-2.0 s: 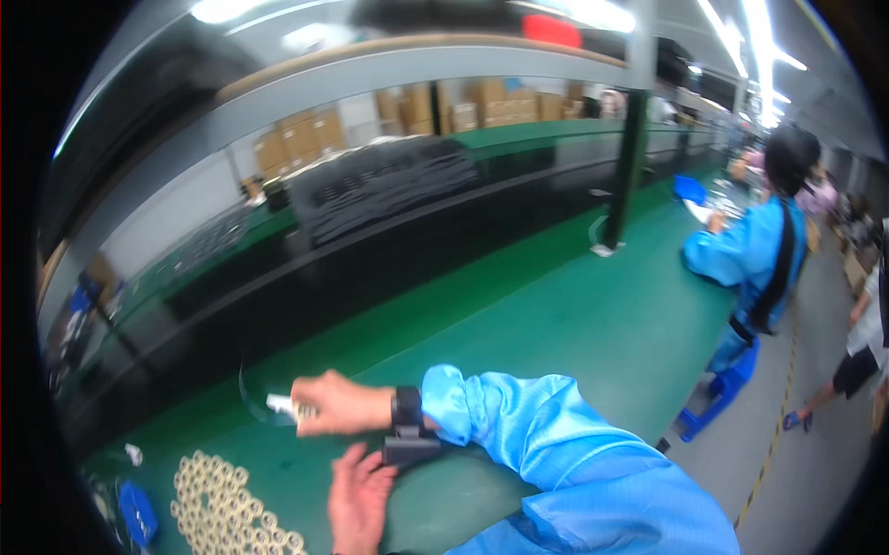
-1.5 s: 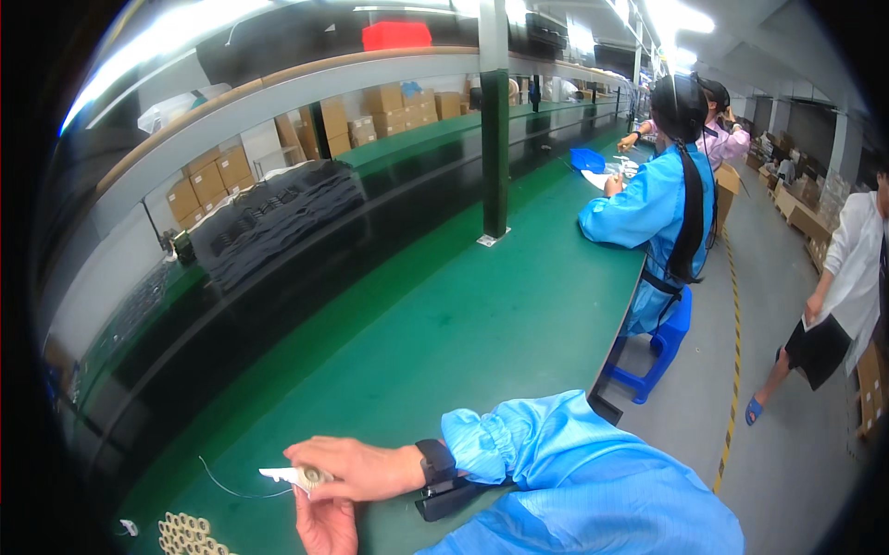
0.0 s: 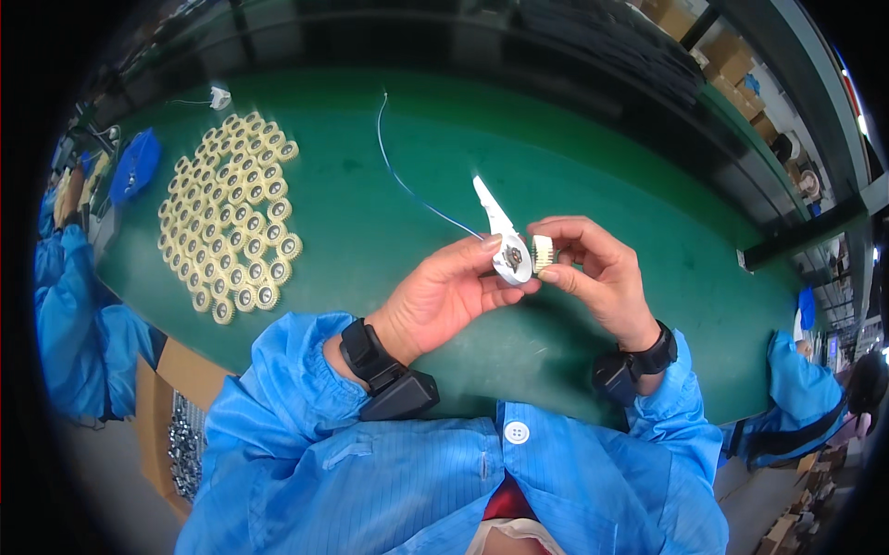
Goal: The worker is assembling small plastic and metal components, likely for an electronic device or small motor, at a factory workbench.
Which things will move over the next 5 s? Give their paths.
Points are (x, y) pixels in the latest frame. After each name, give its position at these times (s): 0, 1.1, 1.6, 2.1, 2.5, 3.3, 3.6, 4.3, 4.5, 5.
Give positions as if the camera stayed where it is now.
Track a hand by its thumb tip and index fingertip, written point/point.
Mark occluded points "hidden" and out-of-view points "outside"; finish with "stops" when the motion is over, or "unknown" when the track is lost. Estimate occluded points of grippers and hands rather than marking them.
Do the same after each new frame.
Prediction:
white plastic housing with blue wire: (508, 250) (506, 247) (610, 131) (503, 217) (503, 217) hidden hidden hidden hidden hidden
cream plastic gear: (543, 253) (525, 260) hidden hidden hidden hidden hidden hidden hidden hidden
white plastic housing with blue wire: (219, 97) (219, 97) (219, 97) (219, 97) (219, 97) (306, 94) (330, 67) (423, 235) (391, 265) (415, 239)
cream plastic gear: (289, 150) (289, 150) (289, 150) (289, 150) (307, 134) hidden hidden hidden hidden hidden
left hand: (489, 234)/(521, 241) (503, 251)/(529, 238) (531, 271)/(538, 283) (552, 319)/(554, 329) (528, 305)/(533, 309) (390, 230)/(404, 220) (550, 246)/(555, 251) (518, 200)/(544, 192) (508, 177)/(536, 184) (462, 142)/(497, 162)
right hand: (545, 268)/(542, 229) (513, 301)/(521, 220) (612, 147)/(622, 128) (346, 144)/(334, 115) (332, 131)/(335, 117) (356, 90)/(382, 79) (395, 62)/(406, 70) (524, 177)/(523, 171) (506, 197)/(518, 170) unknown

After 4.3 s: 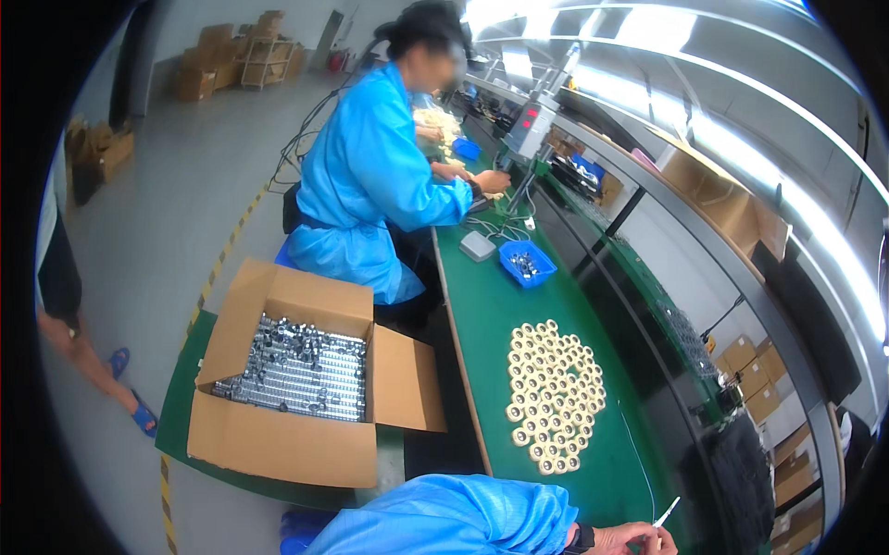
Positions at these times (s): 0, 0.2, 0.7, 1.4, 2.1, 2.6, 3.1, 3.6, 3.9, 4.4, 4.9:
white plastic housing with blue wire: (661, 520) (647, 519) (633, 517) (618, 529) (637, 526) (671, 516) (657, 514) (647, 518) (646, 526) (675, 514) (675, 522)
cream plastic gear: hidden hidden (605, 312) (631, 517) (652, 520) (665, 522) hidden hidden hidden (669, 523) (658, 529)
left hand: (654, 537)/(661, 542) (658, 526)/(661, 537) (649, 497)/(644, 517) (628, 507)/(630, 519) (634, 494)/(634, 516) (641, 501)/(645, 512) (646, 503)/(654, 515) (656, 506)/(653, 520) (650, 512)/(649, 526) (641, 505)/(646, 512) (643, 518)/(645, 521)
right hand: (653, 532)/(650, 530) (646, 533)/(657, 527) (597, 347)/(618, 245) (624, 512)/(625, 498) (641, 516)/(636, 509) (655, 529)/(653, 511) (638, 541)/(641, 529) (652, 531)/(649, 519) (645, 537)/(642, 526) (651, 533)/(660, 518) (637, 541)/(648, 525)

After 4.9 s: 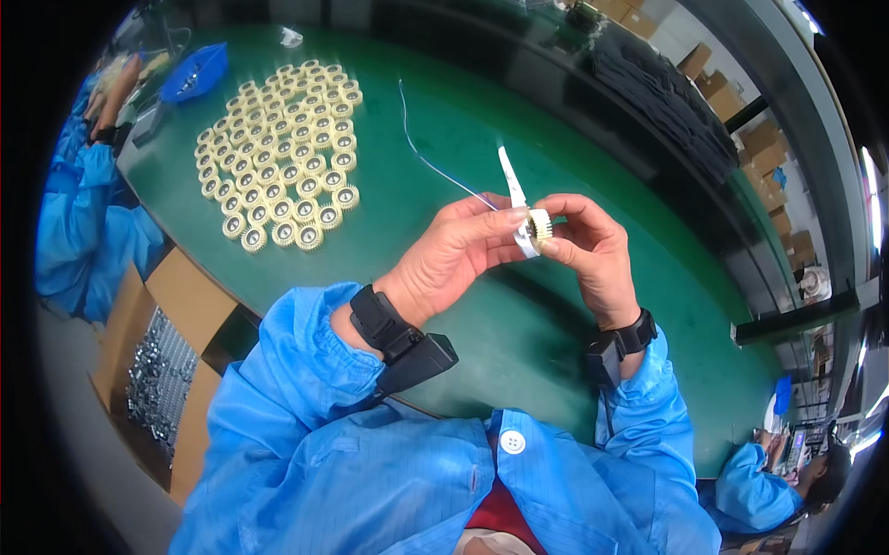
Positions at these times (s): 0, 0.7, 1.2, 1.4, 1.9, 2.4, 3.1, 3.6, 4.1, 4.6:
white plastic housing with blue wire: (522, 226) (526, 217) (671, 105) (680, 125) hidden hidden hidden hidden hidden hidden
white plastic housing with blue wire: (290, 37) (290, 37) (290, 37) (290, 37) (290, 37) (360, 53) (522, 125) (524, 269) (525, 316) (484, 220)
cream plastic gear: (346, 197) (346, 197) (346, 197) (346, 197) (346, 197) (346, 197) (346, 197) (346, 197) (339, 195) (508, 105)
left hand: (513, 207)/(527, 207) (514, 209)/(536, 199) (523, 261)/(530, 263) (511, 257)/(516, 260) (503, 267)/(502, 274) (407, 240)/(406, 250) (477, 178)/(460, 148) (514, 294)/(502, 283) (516, 351)/(497, 345) (458, 211)/(483, 214)
right hand: (541, 244)/(542, 208) (526, 268)/(541, 194) (663, 120)/(667, 109) (677, 132)/(685, 125) (501, 79)/(501, 57) (378, 56)/(369, 32) (467, 82)/(459, 76) (477, 132)/(465, 101) (362, 205)/(357, 180) (519, 133)/(511, 93)

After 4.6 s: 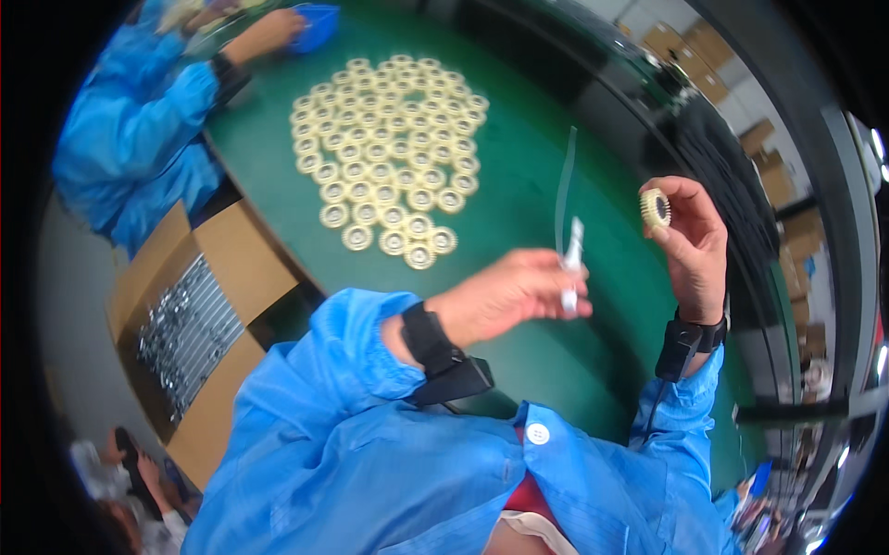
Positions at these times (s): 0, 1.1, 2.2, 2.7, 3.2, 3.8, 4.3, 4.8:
white plastic housing with blue wire: (571, 275) (596, 278) (579, 254) (643, 249) (682, 246) stops
cream plastic gear: (654, 210) (599, 286) hidden hidden hidden hidden hidden hidden
cream plastic gear: (450, 200) (450, 200) (450, 200) (450, 200) (450, 200) (469, 189) (509, 187) (549, 235)
left hand: (575, 276)/(585, 279) (588, 268)/(599, 267) (596, 294)/(585, 243) (587, 306)/(579, 285) (585, 316)/(576, 323) (597, 329)/(588, 328) (601, 323)/(591, 328) (592, 329)/(577, 343)
right hand: (647, 229)/(648, 188) (592, 304)/(600, 270) (571, 236)/(561, 226) (666, 178)/(669, 163) (524, 191)/(514, 160) (494, 205)/(482, 181) (517, 186)/(511, 167) (555, 231)/(549, 218)

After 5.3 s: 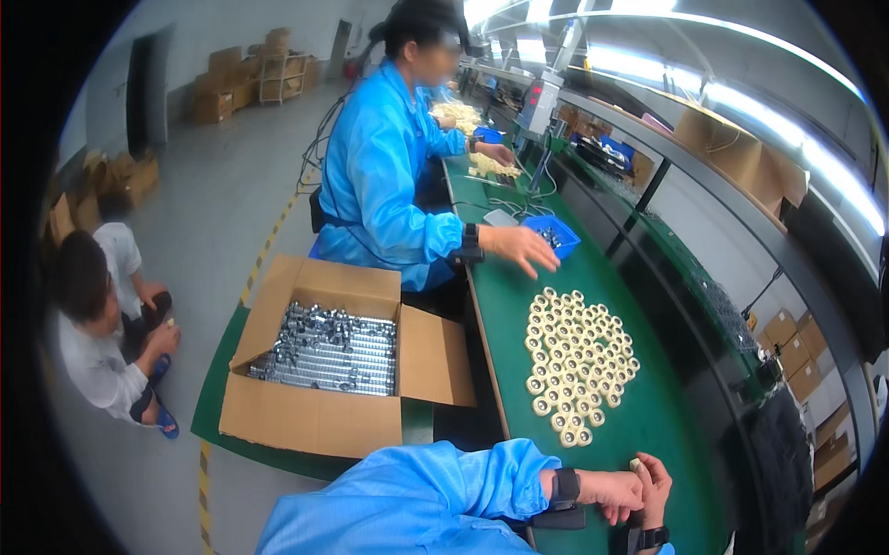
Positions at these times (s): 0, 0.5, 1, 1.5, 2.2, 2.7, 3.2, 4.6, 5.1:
cream plastic gear: (636, 465) (639, 466) (658, 460) (658, 463) (648, 462) (648, 464) (649, 466) (649, 464) (642, 459)
left hand: (642, 505)/(632, 511) (643, 510)/(634, 516) (650, 512)/(644, 515) (646, 520)/(639, 521) (639, 519)/(627, 524) (640, 519)/(626, 524) (641, 518)/(629, 524) (673, 319)/(670, 275) (645, 284)/(620, 233)
right hand: (637, 465)/(638, 458) (642, 467)/(643, 461) (661, 462)/(664, 453) (655, 469)/(662, 456) (644, 468)/(652, 456) (644, 469)/(652, 459) (645, 470)/(653, 459) (644, 468)/(650, 460) (634, 465)/(641, 457)

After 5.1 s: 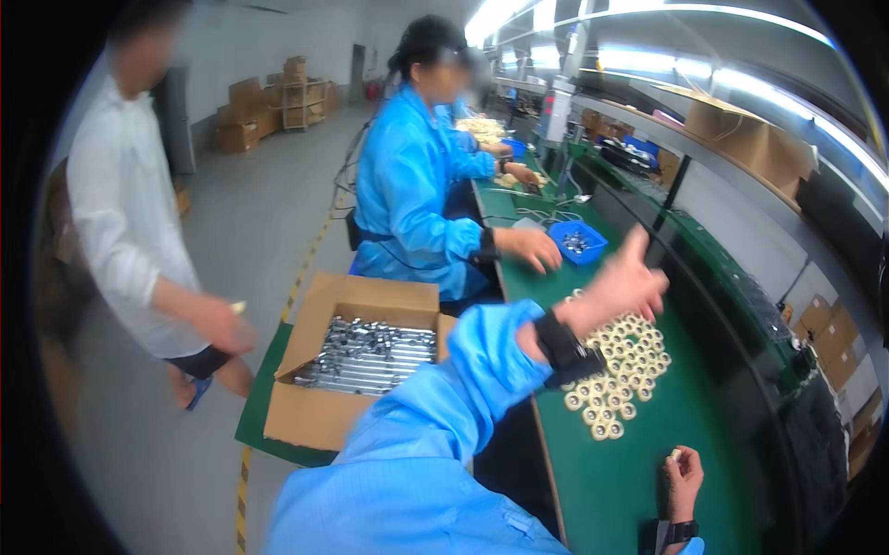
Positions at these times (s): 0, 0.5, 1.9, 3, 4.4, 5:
cream plastic gear: (675, 454) (676, 475) (679, 479) hidden (694, 474) (693, 472)
left hand: (665, 277)/(640, 230) (660, 505)/(652, 511) (661, 540)/(646, 539) (658, 539)/(654, 546) (649, 548)/(648, 534) (676, 527)/(667, 534)
right hand: (668, 460)/(676, 452) (674, 480)/(676, 470) (672, 485)/(678, 475) (678, 379)/(676, 364) (687, 480)/(697, 469) (684, 479)/(693, 467)

